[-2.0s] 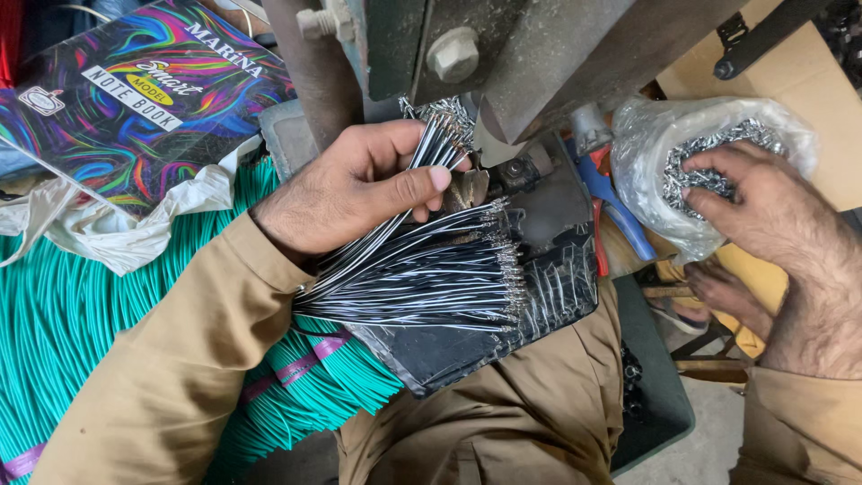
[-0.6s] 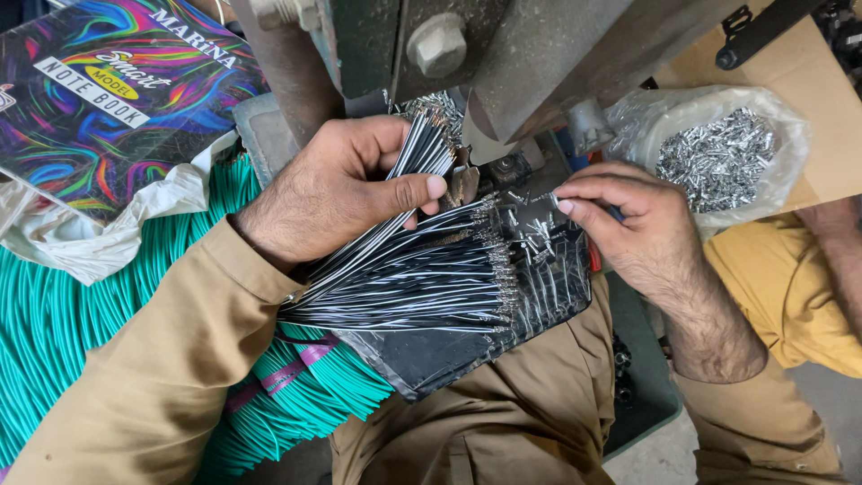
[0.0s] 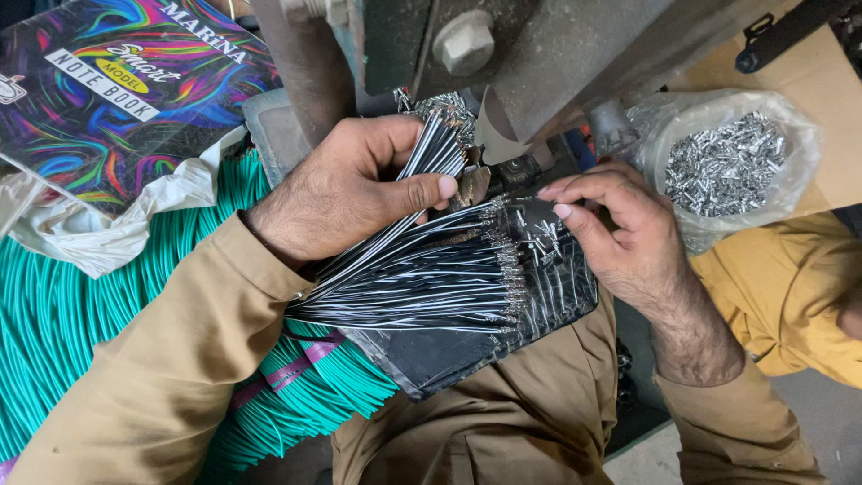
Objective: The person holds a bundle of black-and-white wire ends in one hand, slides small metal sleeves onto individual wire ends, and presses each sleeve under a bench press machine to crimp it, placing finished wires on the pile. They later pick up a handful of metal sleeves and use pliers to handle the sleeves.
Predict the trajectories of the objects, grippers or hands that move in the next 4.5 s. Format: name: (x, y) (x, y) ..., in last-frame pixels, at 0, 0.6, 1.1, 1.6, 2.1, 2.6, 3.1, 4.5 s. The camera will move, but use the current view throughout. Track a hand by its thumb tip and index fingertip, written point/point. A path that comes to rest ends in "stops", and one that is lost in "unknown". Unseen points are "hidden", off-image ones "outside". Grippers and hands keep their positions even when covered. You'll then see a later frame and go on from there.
right hand: (558, 207)/(561, 197) (546, 165)/(544, 161) (497, 166)/(493, 151) (490, 173)/(489, 166) (525, 227)/(520, 206) (516, 171)/(515, 162) (494, 169)/(497, 155) (498, 168)/(498, 157)

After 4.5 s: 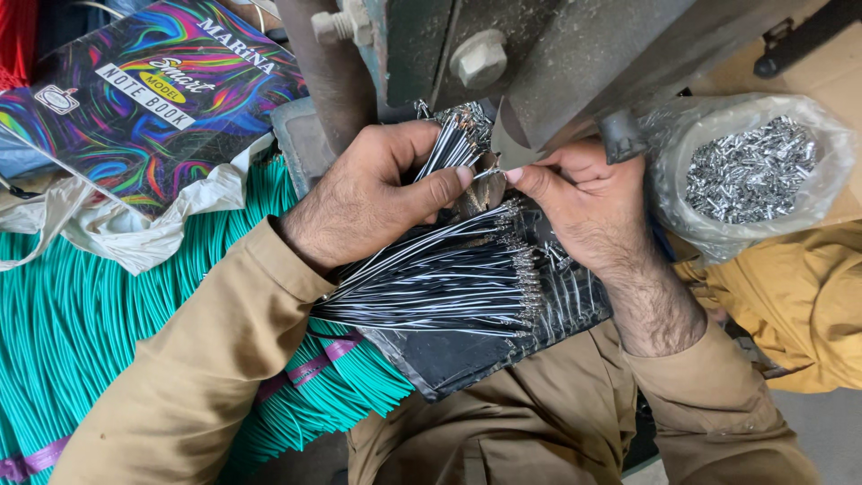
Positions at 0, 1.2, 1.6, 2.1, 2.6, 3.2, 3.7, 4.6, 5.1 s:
left hand: (470, 180)/(466, 184) (468, 186)/(468, 185) (468, 181)/(467, 182) (462, 182)/(459, 185) (477, 204)/(471, 185) (468, 184)/(466, 180) (459, 184)/(462, 179) (469, 183)/(466, 178) (469, 176)/(464, 182)
right hand: (515, 173)/(515, 163) (556, 177)/(550, 171) (515, 172)/(516, 166) (512, 179)/(509, 168) (557, 276)/(555, 252) (550, 177)/(543, 165) (513, 171)/(513, 160) (569, 180)/(567, 175) (517, 169)/(515, 160)

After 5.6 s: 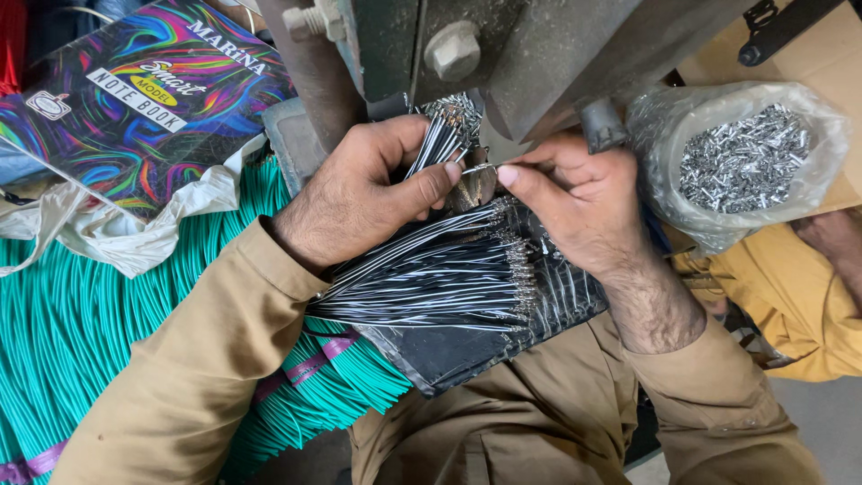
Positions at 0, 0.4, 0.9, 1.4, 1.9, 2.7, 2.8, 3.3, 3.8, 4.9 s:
left hand: (459, 175)/(449, 181) (467, 193)/(465, 175) (465, 183)/(465, 174) (458, 180)/(461, 169) (457, 179)/(448, 175) (463, 185)/(460, 183) (463, 184)/(463, 173) (458, 179)/(457, 177) (454, 180)/(451, 174) (456, 178)/(458, 172)
right hand: (511, 179)/(508, 166) (555, 240)/(547, 225) (576, 170)/(571, 165) (509, 167)/(507, 155) (509, 179)/(507, 167) (567, 193)/(561, 175) (564, 179)/(561, 168) (515, 163)/(511, 148) (505, 169)/(508, 153) (523, 167)/(519, 156)

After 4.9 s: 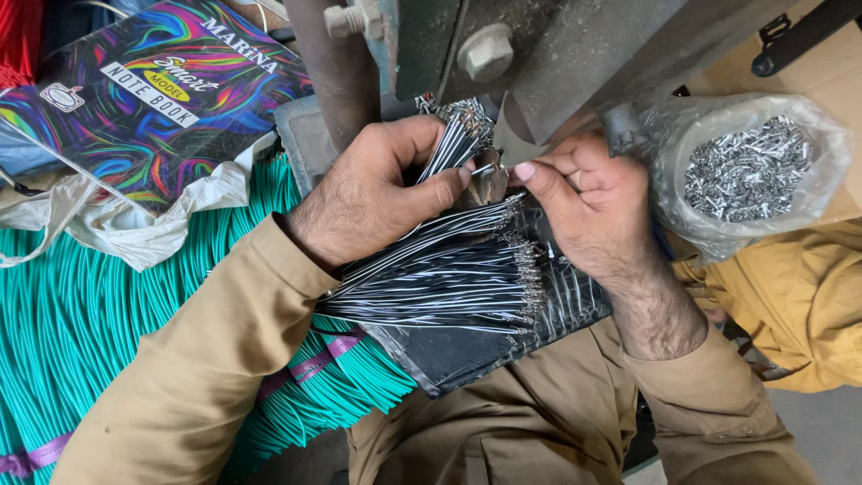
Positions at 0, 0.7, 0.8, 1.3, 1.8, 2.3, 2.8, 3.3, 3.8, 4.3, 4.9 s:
left hand: (463, 181)/(465, 175) (472, 203)/(467, 185) (475, 203)/(470, 185) (473, 186)/(471, 173) (470, 181)/(466, 165) (463, 185)/(466, 176) (477, 203)/(471, 185) (468, 182)/(461, 181) (470, 179)/(461, 179) (465, 183)/(459, 179) (459, 186)/(458, 174)
right hand: (528, 171)/(525, 161) (545, 200)/(538, 188) (575, 209)/(566, 195) (575, 182)/(573, 176) (521, 166)/(517, 154) (513, 172)/(518, 162) (568, 221)/(566, 203) (560, 233)/(565, 219) (530, 171)/(536, 170) (518, 168)/(516, 159) (513, 169)/(515, 165)

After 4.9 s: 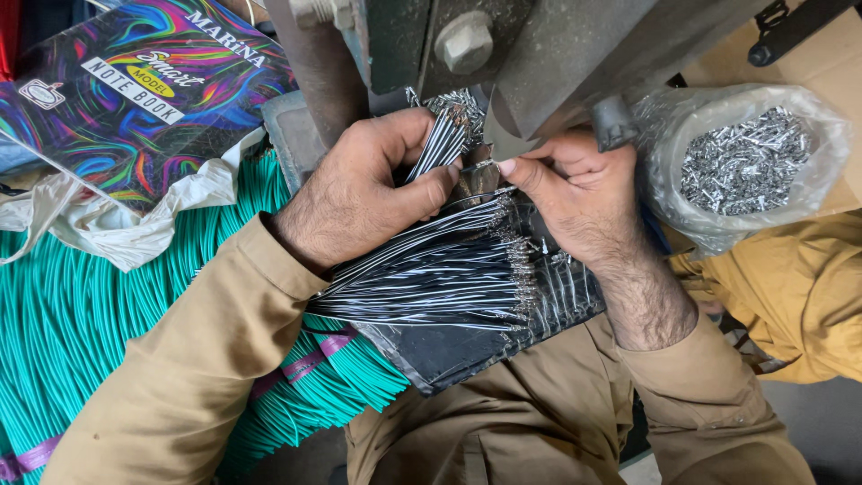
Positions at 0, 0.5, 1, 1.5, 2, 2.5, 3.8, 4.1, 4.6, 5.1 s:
left hand: (453, 181)/(451, 169) (464, 188)/(458, 174) (463, 177)/(459, 178) (469, 199)/(463, 179) (467, 176)/(455, 171) (462, 179)/(461, 174) (462, 175)/(451, 168) (457, 176)/(451, 177) (459, 176)/(458, 175) (467, 195)/(464, 177)
right hand: (508, 163)/(511, 159) (519, 160)/(522, 159) (508, 164)/(511, 154) (528, 195)/(524, 181) (549, 227)/(559, 208) (542, 169)/(541, 165) (540, 224)/(542, 210) (539, 170)/(533, 161) (510, 164)/(510, 155) (528, 192)/(522, 183)

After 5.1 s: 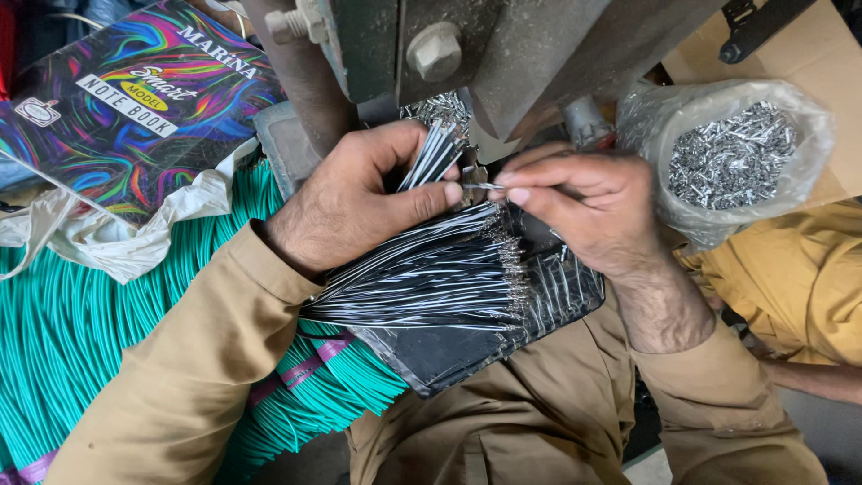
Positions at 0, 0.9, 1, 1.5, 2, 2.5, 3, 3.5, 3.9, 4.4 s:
left hand: (458, 197)/(456, 180) (453, 182)/(447, 175) (453, 177)/(449, 177) (448, 180)/(450, 175) (458, 203)/(450, 183) (449, 179)/(444, 175) (448, 181)/(447, 179) (457, 202)/(452, 181) (457, 202)/(440, 176) (454, 184)/(448, 176)
right hand: (519, 193)/(513, 184) (551, 178)/(549, 168) (531, 172)/(529, 165) (501, 169)/(503, 156) (538, 208)/(533, 193) (542, 179)/(539, 168) (503, 167)/(505, 163) (527, 204)/(518, 190) (568, 231)/(568, 216) (571, 193)/(566, 183)

